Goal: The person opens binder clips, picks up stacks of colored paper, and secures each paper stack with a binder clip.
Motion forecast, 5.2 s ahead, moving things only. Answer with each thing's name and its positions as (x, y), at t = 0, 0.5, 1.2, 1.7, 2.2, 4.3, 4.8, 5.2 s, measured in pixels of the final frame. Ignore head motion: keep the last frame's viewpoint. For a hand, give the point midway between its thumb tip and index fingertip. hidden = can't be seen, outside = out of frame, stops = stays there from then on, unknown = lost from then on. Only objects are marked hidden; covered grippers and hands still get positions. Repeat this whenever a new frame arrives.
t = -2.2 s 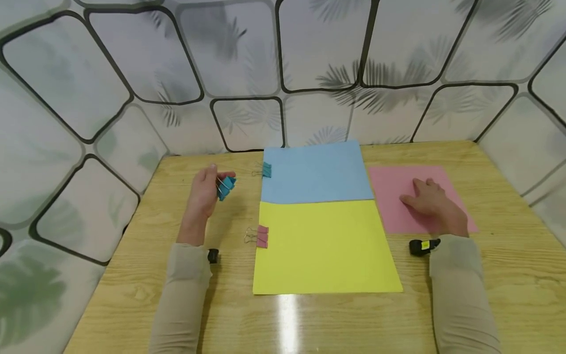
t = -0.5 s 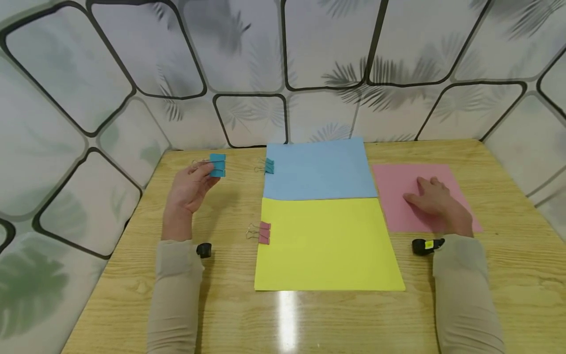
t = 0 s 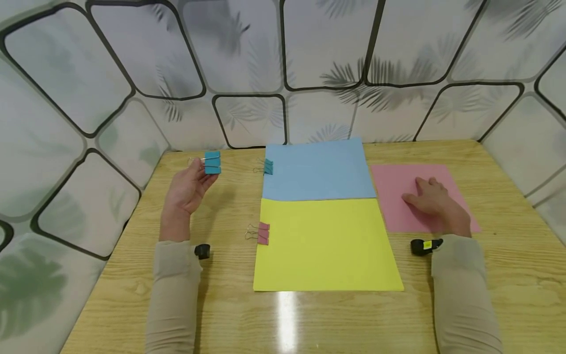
large blue binder clip: (212, 162) (214, 165) (211, 167) (212, 163) (210, 161) (190, 157) stops
pink paper stack: (422, 198) (422, 198) (422, 198) (422, 198) (422, 198) hidden (436, 188) (431, 178)
left hand: (207, 160) (203, 163) (203, 164) (203, 161) (201, 161) (182, 163) stops
right hand: (411, 187) (412, 187) (412, 185) (414, 184) (439, 183) unknown

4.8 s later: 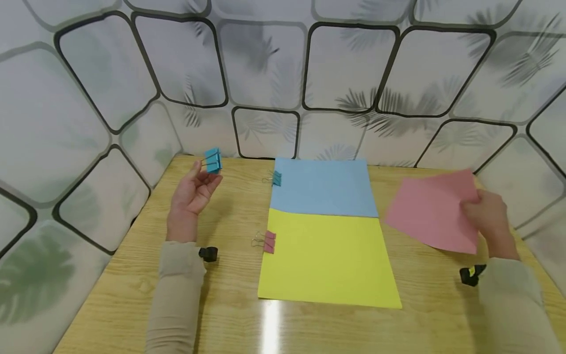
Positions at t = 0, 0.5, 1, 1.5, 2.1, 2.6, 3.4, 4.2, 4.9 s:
large blue binder clip: (212, 160) (213, 161) (219, 161) (221, 162) (231, 163) (247, 162) (280, 176) (285, 180) (290, 182)
pink paper stack: (435, 210) (432, 201) (429, 190) (405, 185) (375, 179) (349, 184) (347, 184) (347, 186) (339, 189)
left hand: (204, 165) (204, 165) (208, 165) (211, 164) (220, 164) (235, 162) (269, 173) (275, 178) (278, 179)

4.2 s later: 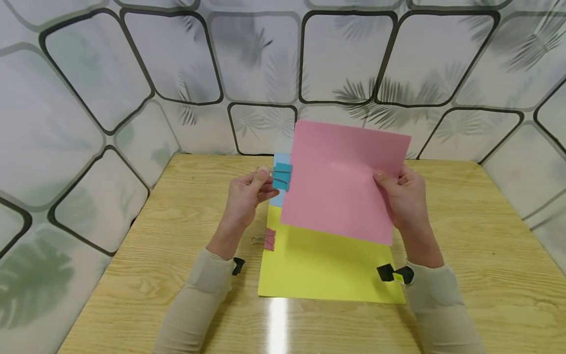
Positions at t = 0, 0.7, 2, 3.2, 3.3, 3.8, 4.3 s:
large blue binder clip: (281, 177) (287, 179) (291, 181) (359, 199) (364, 198) (382, 203) (394, 201)
pink paper stack: (345, 181) (337, 184) (338, 184) (404, 201) (410, 203) (430, 208) (438, 203)
left hand: (271, 174) (275, 176) (278, 179) (343, 194) (347, 192) (369, 194) (380, 200)
right hand: (373, 167) (365, 169) (373, 168) (444, 184) (449, 186) (470, 192) (475, 188)

